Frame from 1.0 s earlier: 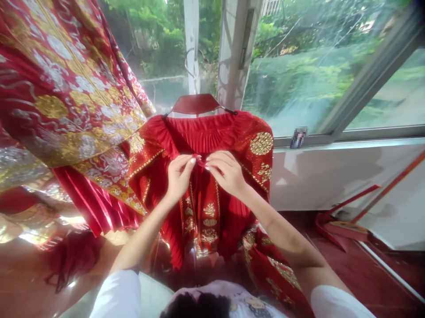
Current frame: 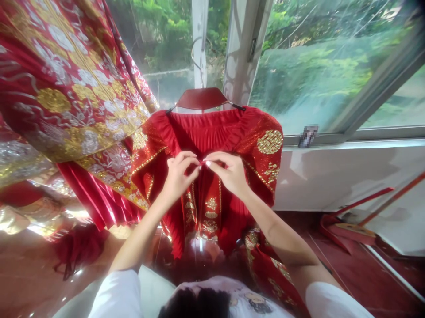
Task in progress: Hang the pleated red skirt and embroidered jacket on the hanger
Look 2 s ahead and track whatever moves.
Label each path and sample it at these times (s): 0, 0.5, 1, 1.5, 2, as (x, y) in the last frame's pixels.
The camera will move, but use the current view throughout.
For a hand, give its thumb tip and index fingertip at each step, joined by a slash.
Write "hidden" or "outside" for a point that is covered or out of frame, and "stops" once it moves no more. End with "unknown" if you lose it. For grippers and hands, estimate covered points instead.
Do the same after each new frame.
left hand: (199, 167)/(199, 165) (203, 172)/(204, 171) (197, 168)/(201, 165) (197, 194)/(195, 194) (198, 171)/(196, 167)
right hand: (207, 162)/(204, 163) (221, 161)/(218, 164) (212, 170)/(199, 164) (221, 217)/(225, 222) (202, 186)/(197, 186)

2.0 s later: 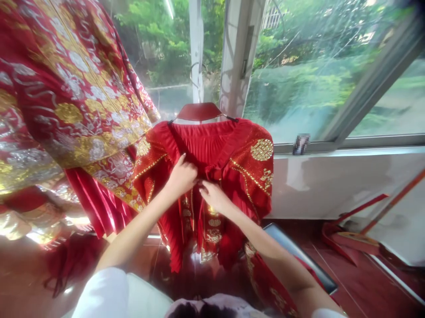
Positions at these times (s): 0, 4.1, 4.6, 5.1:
red pleated skirt with gold embroidery: (206, 190) (183, 221) (192, 198) (206, 192)
reddish-brown hanger with metal arms: (200, 111) (187, 111) (200, 113) hidden
right hand: (201, 191)/(197, 192) (239, 152)/(238, 160) (263, 139)/(269, 144) unknown

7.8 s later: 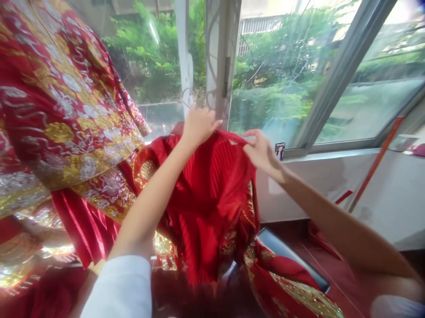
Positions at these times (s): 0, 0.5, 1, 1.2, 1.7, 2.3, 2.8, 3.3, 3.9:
red pleated skirt with gold embroidery: (203, 199) (216, 194) (213, 192) (211, 195) (198, 189) (219, 184) (205, 186) (202, 186) (205, 185)
reddish-brown hanger with metal arms: (182, 128) (183, 129) (185, 130) (187, 128) (193, 127) stops
left hand: (218, 121)/(213, 121) (209, 122)/(208, 133) (208, 120)/(210, 127) (212, 120)/(212, 124) (164, 160)/(154, 146) (163, 155)/(161, 153) (161, 155)/(159, 148) (161, 154)/(161, 149) (163, 156)/(160, 152)
right hand: (241, 146)/(237, 137) (254, 125)/(248, 119) (251, 107)/(246, 107) (243, 145)/(239, 141) (226, 144)/(232, 151) (252, 136)/(255, 136) (246, 152)/(252, 161) (231, 164)/(232, 167) (252, 165)/(253, 160)

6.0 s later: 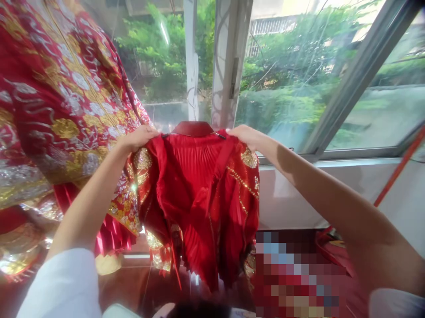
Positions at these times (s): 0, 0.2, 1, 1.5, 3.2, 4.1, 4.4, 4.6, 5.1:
red pleated skirt with gold embroidery: (199, 199) (199, 202) (199, 197) (204, 195) (206, 196) stops
left hand: (163, 133)/(157, 142) (163, 135)/(162, 146) (163, 139)/(159, 148) (156, 145)/(154, 151) (200, 236)/(203, 238) (192, 215)/(194, 212) (194, 216)/(199, 220) (196, 218)/(202, 227) (192, 210)/(195, 207)
right hand: (221, 132)/(227, 140) (225, 134)/(229, 145) (226, 140)/(222, 139) (170, 206)/(174, 201) unknown

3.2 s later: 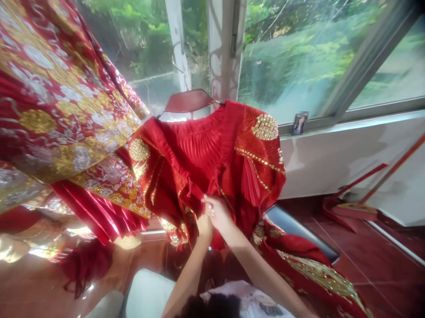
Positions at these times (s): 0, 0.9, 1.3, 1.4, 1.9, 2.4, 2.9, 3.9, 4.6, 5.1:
red pleated skirt with gold embroidery: (209, 177) (209, 176) (208, 178) (207, 179) (209, 180) (209, 178) (208, 179) (195, 181) (204, 181) (203, 180)
left hand: (207, 215)/(210, 216) (195, 199)/(197, 195) (197, 200)/(203, 203) (199, 202)/(207, 209) (193, 195)/(196, 191) (197, 188)/(193, 191) (196, 198)/(190, 195) (144, 162)/(142, 167) (197, 162)/(189, 152) (185, 161)/(190, 160)

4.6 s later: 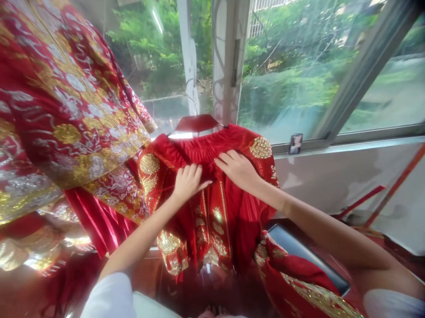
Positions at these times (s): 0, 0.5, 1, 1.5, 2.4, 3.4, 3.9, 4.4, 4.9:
red pleated skirt with gold embroidery: (209, 194) (208, 194) (210, 192) (211, 196) (211, 196) (210, 199) (211, 194) (210, 190) (211, 184)
left hand: (203, 176)/(196, 166) (192, 175)/(196, 174) (170, 148)/(158, 149) (179, 140)/(180, 140) (187, 155)/(188, 157) (188, 155)/(182, 154) (161, 145)/(160, 144) (166, 149)/(157, 151) (162, 146)/(160, 140)
right hand: (224, 163)/(218, 161) (216, 163)/(214, 168) (243, 140)/(242, 139) (210, 146)/(212, 140) (221, 147)/(214, 136) (221, 144)/(222, 137) (255, 144)/(253, 135) (249, 132)/(246, 135) (239, 131)/(234, 126)

